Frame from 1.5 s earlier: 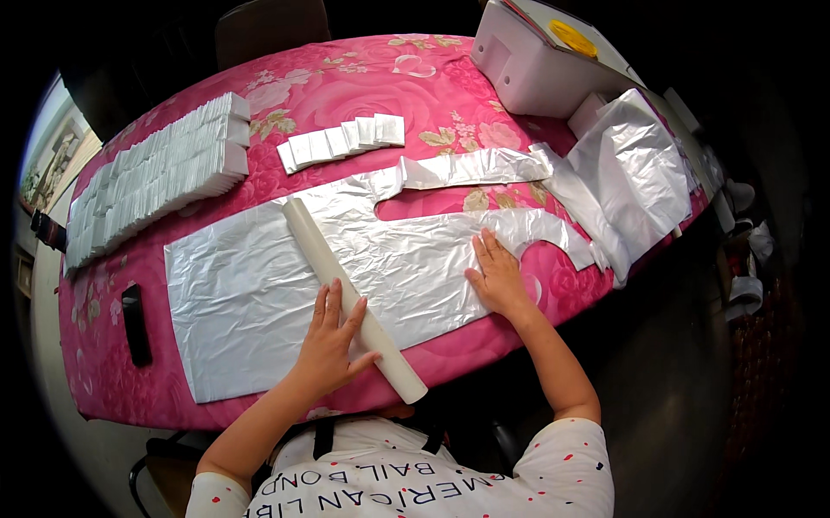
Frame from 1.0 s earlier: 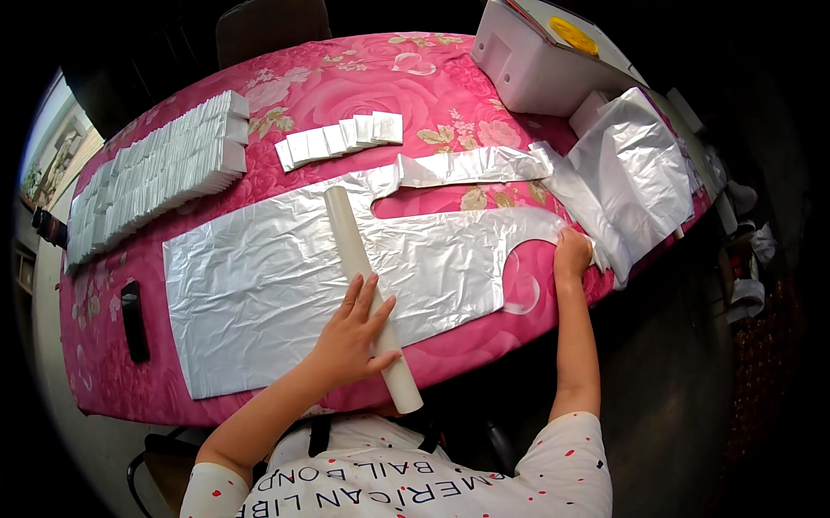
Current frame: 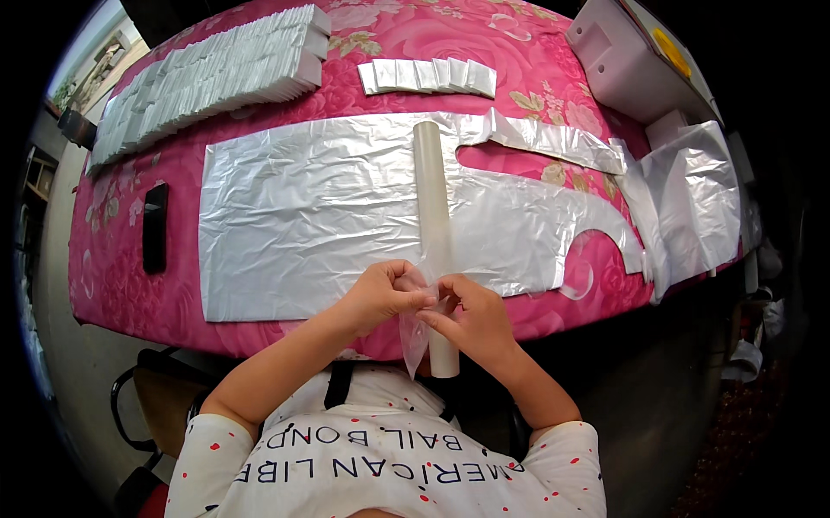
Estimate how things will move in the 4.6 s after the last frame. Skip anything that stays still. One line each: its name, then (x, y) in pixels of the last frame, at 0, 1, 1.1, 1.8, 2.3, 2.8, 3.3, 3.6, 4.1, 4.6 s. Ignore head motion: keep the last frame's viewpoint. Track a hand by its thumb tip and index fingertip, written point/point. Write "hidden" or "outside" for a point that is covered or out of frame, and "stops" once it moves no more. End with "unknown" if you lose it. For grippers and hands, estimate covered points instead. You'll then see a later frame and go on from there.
thin white plastic bag: (370, 220) (374, 216) (371, 216) (355, 206) (367, 207) (368, 204) (369, 208) (364, 204) (337, 208) (313, 203)
left hand: (428, 296)/(424, 287) (405, 271)/(403, 278) (380, 267)/(379, 273) (387, 256)/(398, 221) (428, 268)/(427, 225) (428, 268)/(427, 224) (431, 268)/(430, 225) (430, 267)/(428, 226) (441, 263)/(437, 225) (411, 212)/(416, 182)
right hand: (425, 312)/(439, 291) (434, 358)/(457, 353) (437, 357)/(458, 354) (452, 358)/(467, 354) (446, 291)/(467, 299) (474, 113)/(464, 111) (652, 135)/(639, 114) (640, 72)/(618, 51) (223, 264)/(217, 240) (382, 262)/(374, 225)

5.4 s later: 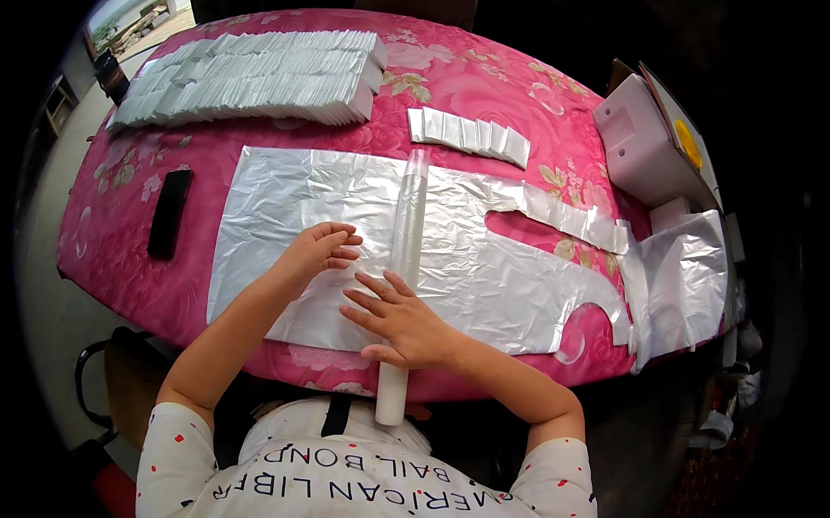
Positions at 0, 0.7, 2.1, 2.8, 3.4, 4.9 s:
off-white plastic pipe: (405, 278) (247, 254) (310, 345) (300, 389) (367, 316) (390, 312)
thin white plastic bag: (370, 233) (261, 216) (326, 311) (432, 270) (396, 272) (369, 279)
left hand: (343, 235)/(354, 232) (248, 366)/(215, 328) (268, 400)/(293, 411) (264, 435)/(273, 423) (349, 341)/(364, 306) (368, 395)/(393, 375)
right hand: (365, 357)/(349, 310) (224, 276)/(215, 240) (389, 220)/(388, 220) (496, 209)/(496, 213) (439, 205)/(441, 212) (415, 325)/(397, 295)

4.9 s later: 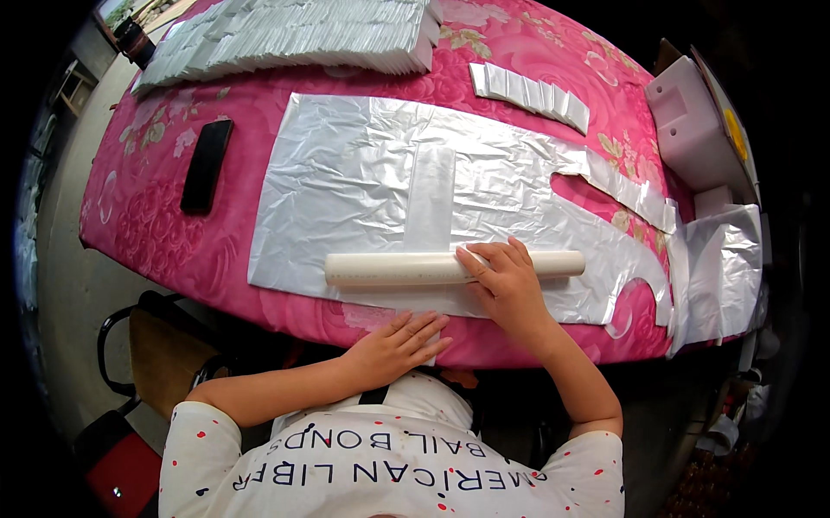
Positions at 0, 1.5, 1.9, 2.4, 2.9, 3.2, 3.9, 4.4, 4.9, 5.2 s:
off-white plastic pipe: (454, 268) (449, 160) stops
thin white plastic bag: (427, 233) (431, 236) (430, 226) (430, 229) (429, 263) (425, 229) (437, 231) (428, 247) (316, 337) (361, 343)
left hand: (417, 358)/(446, 337) (407, 275)/(401, 224) (427, 297)/(426, 242) (409, 264)/(426, 229) (397, 292)/(418, 262) (405, 245)/(393, 203) (451, 277)/(430, 205) (429, 277)/(404, 208) (322, 346)/(334, 344) (343, 359)/(343, 332)
right hand: (474, 284)/(460, 250) (442, 259)/(441, 264) (440, 258)/(447, 256) (457, 254)/(436, 223) (448, 277)/(437, 265) (444, 236)/(448, 249) (442, 229)/(451, 248) (435, 243)/(444, 219) (305, 340)/(299, 296) (372, 332)/(371, 322)

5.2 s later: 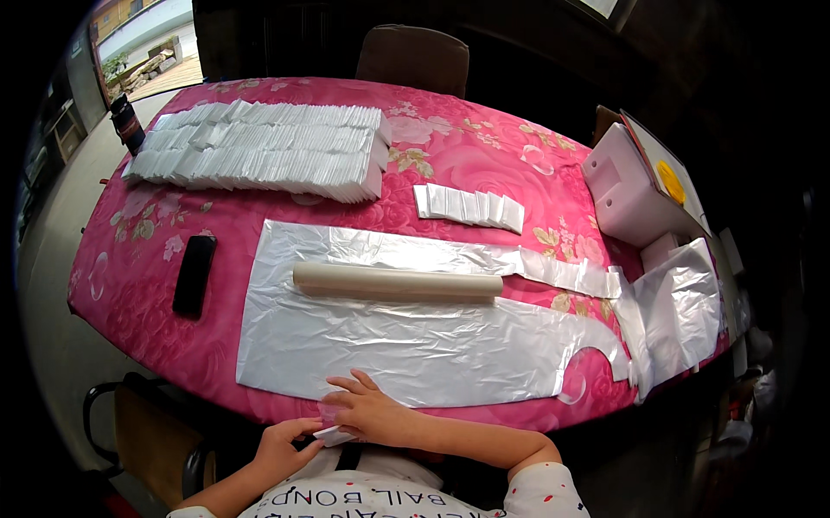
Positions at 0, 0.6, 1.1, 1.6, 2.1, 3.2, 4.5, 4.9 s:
off-white plastic pipe: (397, 282) (397, 282) (399, 307) (461, 348) (477, 348) (479, 351) (474, 357) (474, 357)
thin white plastic bag: (333, 434) (512, 219) stops
left hand: (320, 448)/(318, 426) (327, 427)/(329, 409) (376, 399)/(378, 361) (457, 401)/(467, 353) (472, 397)/(485, 352) (343, 324)/(350, 308) (453, 362)/(453, 324) (460, 362)/(459, 324)
right hand: (342, 425)/(341, 417) (519, 217)/(529, 217) (445, 353)/(445, 324) (564, 345)/(571, 326) (560, 352)/(565, 351) (467, 443)/(479, 433) (617, 254)/(609, 239) (451, 244)/(441, 231)

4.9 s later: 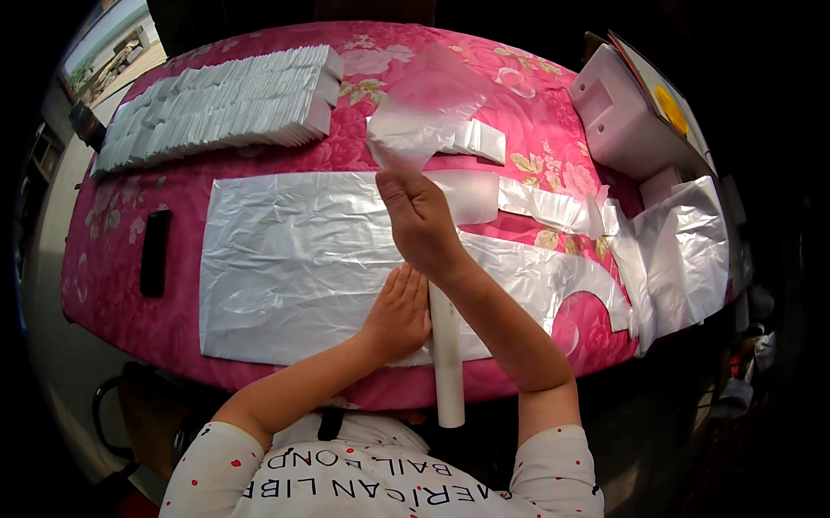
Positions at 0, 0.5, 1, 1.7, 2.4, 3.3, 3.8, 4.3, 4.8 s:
off-white plastic pipe: (445, 313) (445, 313) (445, 313) (272, 312) (226, 303) (280, 294) (292, 351) (287, 363) (289, 421)
thin white plastic bag: (363, 259) (350, 253) (352, 246) (304, 249) (258, 243) (323, 229) (324, 306) (315, 322) (433, 259)
left hand: (433, 311)/(429, 267) (422, 302)/(421, 257) (385, 198)/(415, 212) (206, 324)/(226, 318) (246, 413)/(245, 378) (282, 399)/(296, 381) (260, 403)/(288, 405) (259, 416)/(284, 413) (250, 457)/(259, 443)
right hand: (392, 173)/(384, 158) (242, 306)/(239, 262) (467, 346)/(469, 306) (281, 360)/(260, 328) (207, 285)/(232, 237) (255, 291)/(269, 275) (331, 242)/(350, 227) (327, 255)/(330, 261) (480, 185)/(481, 190)

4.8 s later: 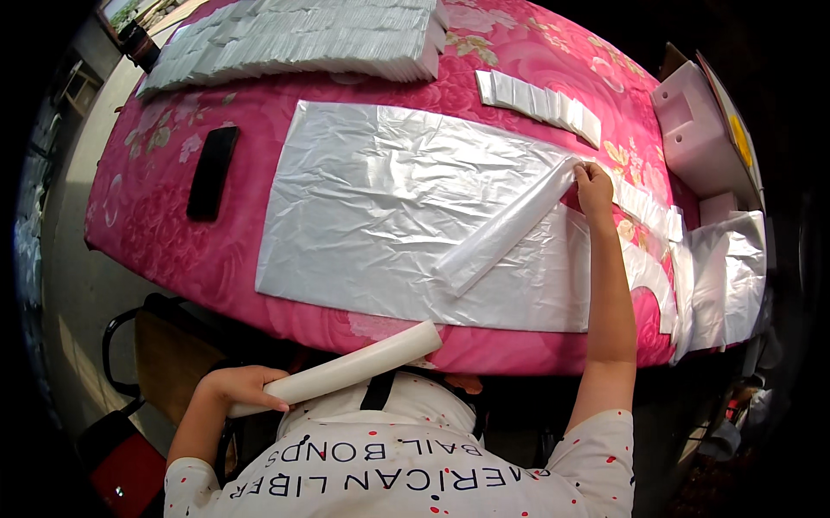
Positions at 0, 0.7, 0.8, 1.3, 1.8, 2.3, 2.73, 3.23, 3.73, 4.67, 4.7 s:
off-white plastic pipe: (340, 373) (446, 262) (446, 262) (452, 272) (481, 273) (470, 171) stops
thin white plastic bag: (508, 227) (453, 229) (453, 229) (444, 236) (444, 238) (435, 256) (436, 264) (438, 287) (446, 234) (438, 276) (438, 277)
left hand: (291, 411)/(300, 394) (427, 358)/(446, 303) (426, 369)/(443, 309) (431, 382)/(446, 327) (407, 359)/(435, 326) (414, 360)/(440, 338) (395, 365)/(420, 346) (411, 371)/(431, 278) (443, 308)/(442, 247) (404, 319)/(434, 287) (405, 319)/(433, 286)
right hand: (572, 164)/(571, 168) (493, 160)/(493, 164) (496, 157)/(495, 160) (480, 291)/(473, 256) (513, 291)/(502, 258) (493, 189)/(479, 159) (458, 313)/(421, 290) (460, 305)/(442, 289) (452, 254)/(458, 272) (461, 295)/(445, 283) (462, 295)/(445, 283)

